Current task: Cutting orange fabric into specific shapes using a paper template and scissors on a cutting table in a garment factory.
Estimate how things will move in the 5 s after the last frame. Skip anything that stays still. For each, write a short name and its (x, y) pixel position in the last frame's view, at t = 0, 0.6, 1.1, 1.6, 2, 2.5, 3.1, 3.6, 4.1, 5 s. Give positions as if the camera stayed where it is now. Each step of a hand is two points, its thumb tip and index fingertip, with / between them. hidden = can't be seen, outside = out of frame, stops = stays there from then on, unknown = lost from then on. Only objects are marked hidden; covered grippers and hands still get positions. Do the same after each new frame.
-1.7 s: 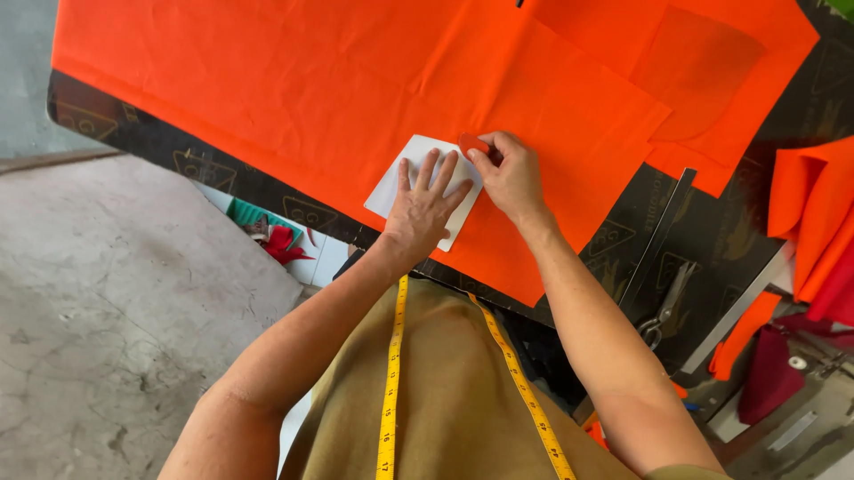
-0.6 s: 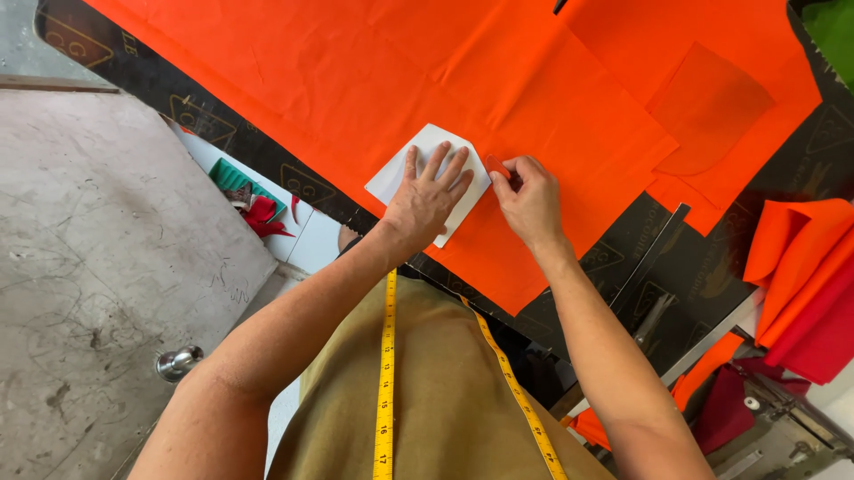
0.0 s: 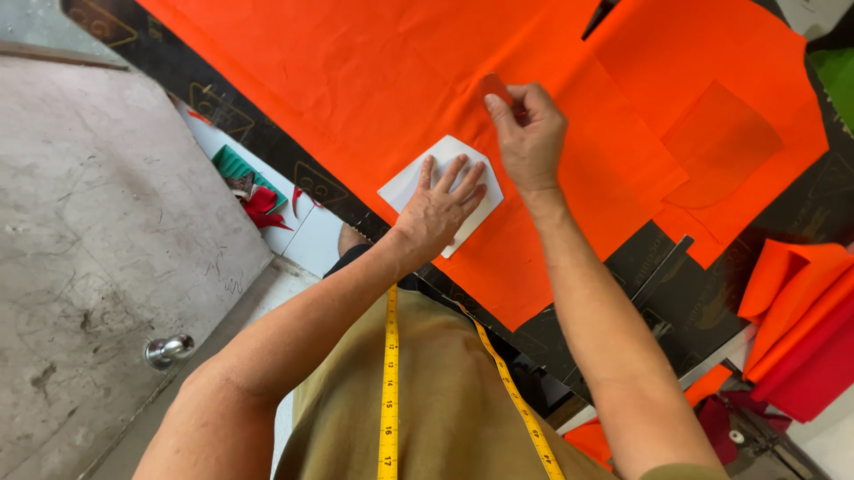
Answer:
white paper template: (442, 193) (441, 193) (441, 194) (439, 197) (439, 199) (441, 196) (444, 199) (444, 192) (443, 194) (456, 213)
orange tailor's chalk: (494, 89) (465, 133) (494, 147) (431, 120) (424, 141) (478, 103) (415, 159) (307, 225) (489, 248) (413, 254)
left hand: (452, 246)/(485, 187) (444, 242)/(481, 191) (443, 242)/(481, 192) (442, 243)/(480, 192) (441, 233)/(477, 191) (438, 231)/(477, 194) (448, 244)/(480, 185) (443, 244)/(464, 194) (447, 231)/(482, 189) (431, 231)/(451, 259)
right hand: (493, 97)/(499, 106) (466, 137)/(475, 140) (494, 154)/(498, 149) (426, 125)/(430, 120) (428, 142)/(422, 139) (495, 97)/(496, 104) (421, 152)/(420, 155) (310, 216)/(308, 227) (489, 248)/(486, 242) (416, 249)/(403, 254)

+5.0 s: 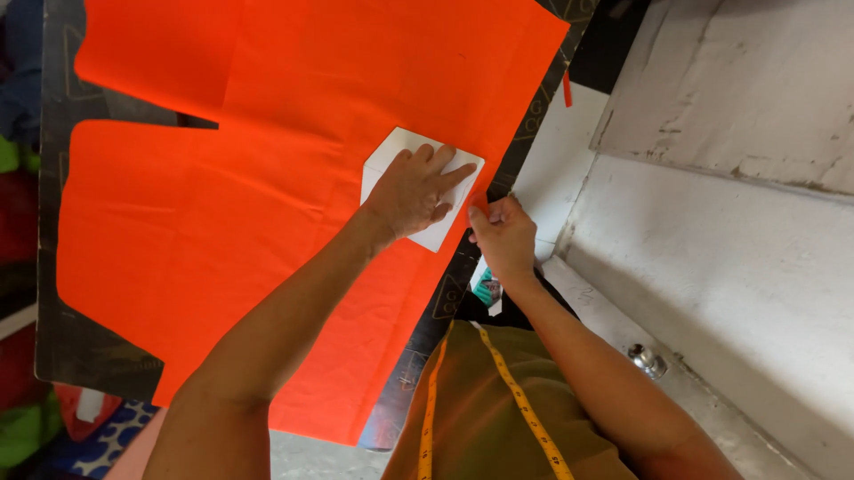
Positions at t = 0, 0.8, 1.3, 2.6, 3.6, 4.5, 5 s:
white paper template: (420, 187) (420, 192) (421, 190) (423, 188) (455, 60) outside outside
orange tailor's chalk: (480, 207) (538, 103) (497, 175) (449, 322) outside stops
metal scissors: outside outside outside outside outside (611, 98) (552, 181)
left hand: (447, 206)/(471, 173) (451, 216)/(476, 168) (430, 236)/(473, 171) (434, 237)/(478, 165) (412, 62)/(392, 62) (450, 193)/(404, 189) (452, 191)/(404, 187)
right hand: (472, 210)/(482, 220) (529, 109)/(529, 130) (490, 179)/(493, 191) (449, 326)/(456, 330) outside (651, 130)/(678, 129) (580, 219)/(604, 210)

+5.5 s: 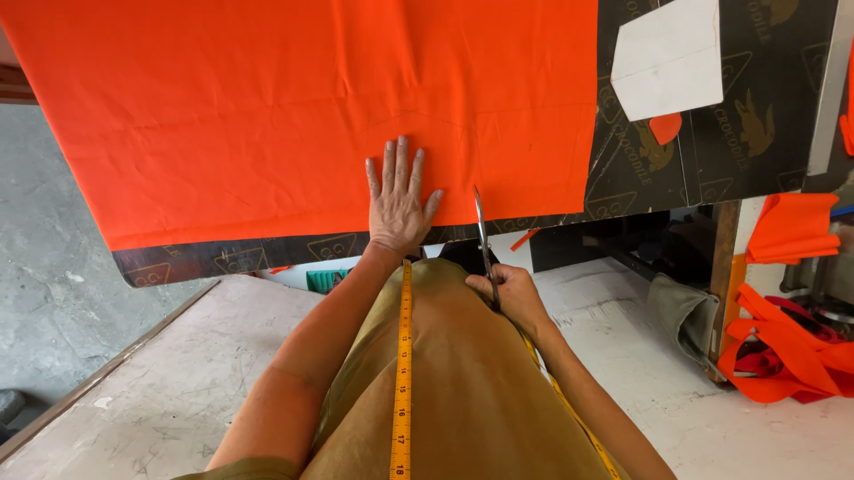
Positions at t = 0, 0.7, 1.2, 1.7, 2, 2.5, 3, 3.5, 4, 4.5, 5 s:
metal scissors: (484, 245) (478, 202) (474, 176) (490, 137) (488, 119) (470, 114) (472, 109) (445, 82) (418, 88) (419, 83) (388, 288)
left hand: (442, 189)/(422, 149) (442, 188)/(422, 148) (440, 187)/(421, 146) (456, 162)/(418, 127) (457, 161)/(413, 125) (457, 164)/(414, 124) (455, 163)/(419, 126) (454, 167)/(418, 126) (456, 166)/(420, 124) (451, 175)/(422, 131) (325, 159)/(321, 111)
right hand: (465, 280)/(486, 296) (459, 235)/(480, 256) (455, 208)/(478, 231) (497, 174)/(525, 179) (510, 158)/(541, 147) (494, 153)/(526, 140) (500, 136)/(530, 125) (485, 101)/(507, 70) (461, 109)/(479, 73) (460, 121)/(495, 76) (388, 330)/(397, 341)

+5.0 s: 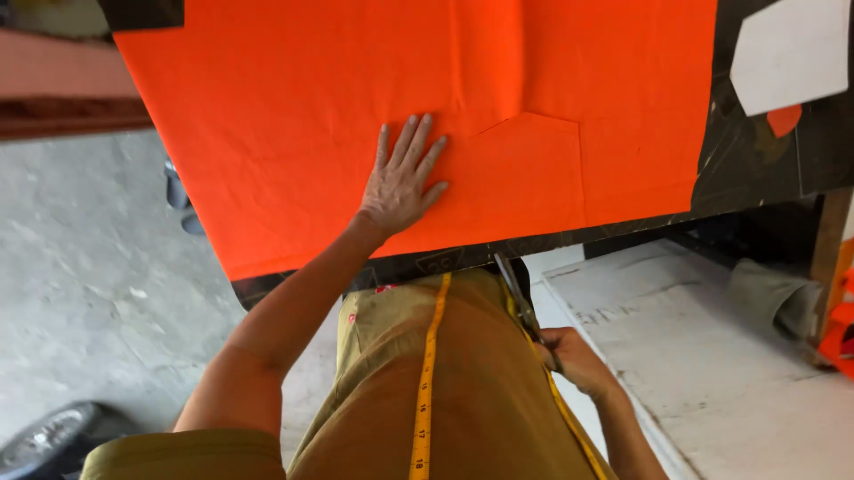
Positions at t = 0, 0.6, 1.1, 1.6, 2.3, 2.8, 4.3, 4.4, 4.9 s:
metal scissors: (522, 305) (471, 271) (471, 258) (470, 235) (472, 209) (474, 205) (761, 164) (769, 156) (799, 91)
left hand: (447, 182)/(447, 136) (461, 190)/(454, 136) (464, 197)/(453, 135) (461, 196)/(453, 137) (460, 194)/(454, 136) (459, 195)/(453, 138) (659, 175)/(652, 139) (669, 168)/(650, 137) (679, 132)/(628, 128)
right hand: (517, 344)/(524, 354) (446, 302)/(468, 317) (441, 286)/(467, 305) (439, 264)/(461, 289) (441, 236)/(462, 262) (446, 231)/(462, 255) (722, 208)/(755, 219) (737, 198)/(772, 207) (833, 125)/outside

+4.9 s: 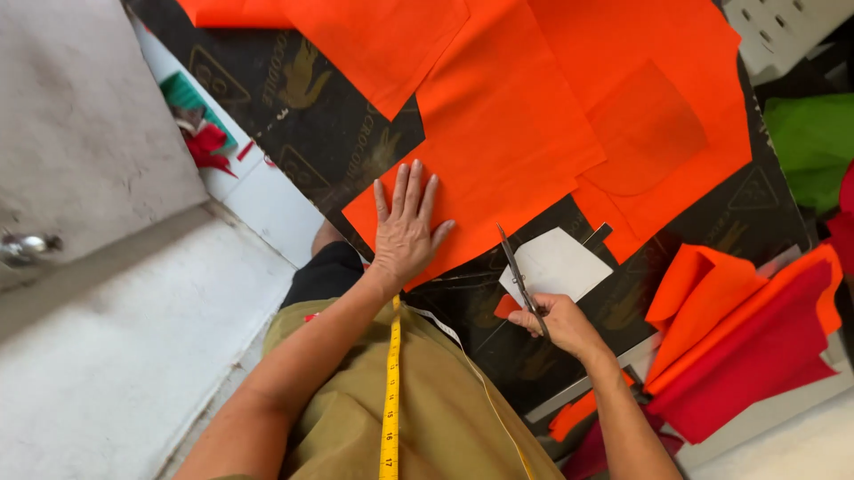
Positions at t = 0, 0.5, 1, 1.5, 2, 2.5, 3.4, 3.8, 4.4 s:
metal scissors: (520, 283) (530, 265) (530, 265) (519, 250) (509, 233) (498, 215) (487, 193) (493, 155) (514, 229)
left hand: (455, 220)/(437, 176) (480, 233)/(447, 181) (479, 235)/(448, 182) (481, 236)/(448, 182) (479, 236)/(448, 182) (478, 236)/(447, 181) (478, 236)/(447, 182) (478, 236)/(447, 183) (442, 246)/(429, 196)
right hand: (508, 319)/(524, 326) (525, 307)/(542, 304) (525, 302)/(546, 308) (513, 289)/(536, 294) (500, 272)/(525, 279) (490, 254)/(515, 262) (485, 234)/(513, 241) (509, 199)/(544, 187) (510, 275)/(537, 280)

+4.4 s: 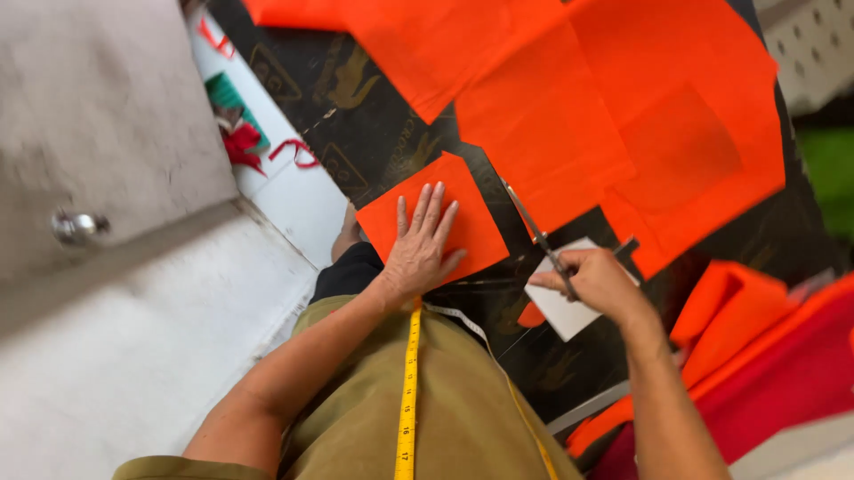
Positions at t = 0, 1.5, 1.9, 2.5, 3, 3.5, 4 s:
metal scissors: (539, 237) (454, 319) (429, 308) (390, 301) (398, 296) (408, 288) (415, 279)
orange fabric pocket piece: (432, 224) (421, 209) (417, 196) (425, 188) (423, 191) (415, 199) (406, 206)
left hand: (466, 251)/(458, 201) (408, 220)/(432, 218) (428, 215)/(451, 188) (441, 222)/(468, 190) (438, 224)/(463, 192) (430, 233)/(454, 199) (422, 242)/(446, 208)
right hand: (533, 282)/(559, 289) (427, 323)/(405, 344) (376, 316)/(374, 333) (360, 314)/(355, 336) (362, 300)/(361, 328) (373, 291)/(372, 316) (377, 280)/(376, 307)

